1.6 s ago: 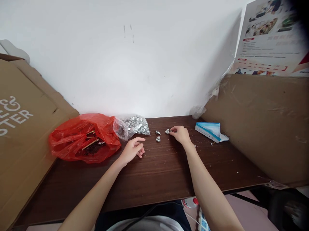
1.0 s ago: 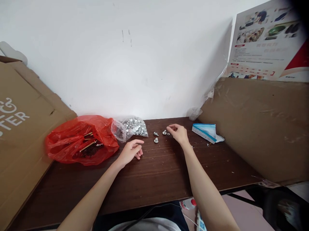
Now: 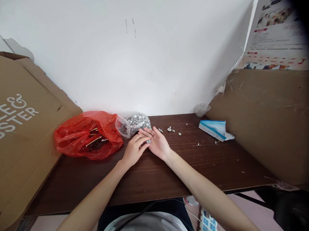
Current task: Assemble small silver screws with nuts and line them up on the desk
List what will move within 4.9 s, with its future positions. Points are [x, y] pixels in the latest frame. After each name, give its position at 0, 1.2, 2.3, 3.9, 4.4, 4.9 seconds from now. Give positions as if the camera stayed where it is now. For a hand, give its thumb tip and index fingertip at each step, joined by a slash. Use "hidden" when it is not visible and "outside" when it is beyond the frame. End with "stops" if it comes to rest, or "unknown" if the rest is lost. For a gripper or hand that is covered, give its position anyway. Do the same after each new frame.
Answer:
small silver screw with nut: [149, 141] [144, 139] [144, 138] [150, 130] [149, 131] [145, 135]
left hand: [150, 144]/[152, 140] [146, 141]/[146, 138] [146, 141]/[145, 136] unknown
right hand: [152, 127]/[145, 129] [145, 136]/[146, 138] [145, 138]/[146, 137] [151, 129]/[151, 129] [151, 130]/[150, 130] [145, 137]/[146, 133]

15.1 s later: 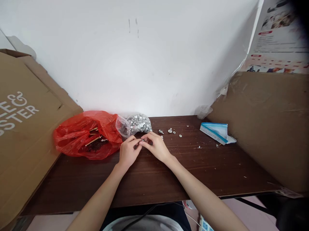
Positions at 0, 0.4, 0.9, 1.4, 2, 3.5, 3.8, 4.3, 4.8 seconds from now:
small silver screw with nut: [142, 141] [142, 140] [141, 142] [142, 140] [142, 140] [143, 141] [143, 142] [143, 144] [144, 147]
left hand: [141, 142]/[143, 141] [141, 142]/[143, 142] [142, 143]/[143, 144] [141, 142]/[143, 140] [141, 142]/[144, 141] [144, 143]/[144, 141] [145, 144]/[146, 143] [144, 142]/[146, 146] [146, 144]/[147, 146]
right hand: [141, 142]/[140, 139] [141, 142]/[141, 140] [142, 141]/[141, 140] [144, 141]/[141, 140] [143, 141]/[143, 140] [144, 141]/[142, 141] [144, 142]/[141, 141] [144, 142]/[145, 140] [143, 142]/[145, 144]

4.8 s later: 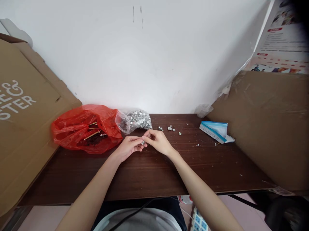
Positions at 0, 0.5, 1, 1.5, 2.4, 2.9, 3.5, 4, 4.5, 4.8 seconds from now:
small silver screw with nut: [143, 142] [144, 144] [143, 140] [143, 136] [143, 136] [142, 135] [138, 133] [141, 135] [163, 125] [172, 128]
left hand: [145, 140]/[146, 142] [146, 141]/[147, 143] [145, 138]/[146, 138] [144, 137]/[145, 135] [145, 137]/[144, 135] [145, 137]/[145, 134] [139, 133]/[138, 131] [143, 136]/[141, 132] [139, 135]/[136, 128] [138, 135]/[136, 129]
right hand: [143, 137]/[144, 139] [142, 139]/[142, 137] [144, 139]/[143, 138] [144, 138]/[142, 132] [142, 136]/[144, 137] [141, 136]/[142, 135] [146, 133]/[144, 133] [142, 135]/[142, 135] [165, 125]/[164, 126] [174, 128]/[174, 129]

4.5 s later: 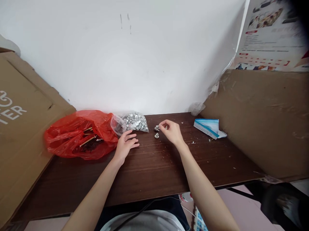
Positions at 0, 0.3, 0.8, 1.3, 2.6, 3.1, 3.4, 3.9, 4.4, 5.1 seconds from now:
small silver screw with nut: [159, 126] [168, 129] [166, 127] stops
small silver screw with nut: [156, 135] [156, 135] [156, 135] [156, 135] [156, 135] [156, 135] [157, 137] [149, 138] [141, 140] [139, 139]
left hand: [136, 138]/[133, 131] [135, 138]/[133, 131] [135, 137]/[133, 132] [135, 137]/[133, 132] [137, 139]/[135, 133] [139, 139]/[137, 135] [139, 140]/[139, 137] [143, 141]/[143, 136] stops
right hand: [160, 126]/[160, 127] [170, 129]/[170, 129] [169, 128]/[169, 127] [174, 133]/[173, 130] [171, 132]/[169, 131] [158, 128]/[156, 128] [156, 138]/[152, 137] [141, 141]/[138, 140] [142, 134]/[143, 132] [140, 139]/[141, 139]

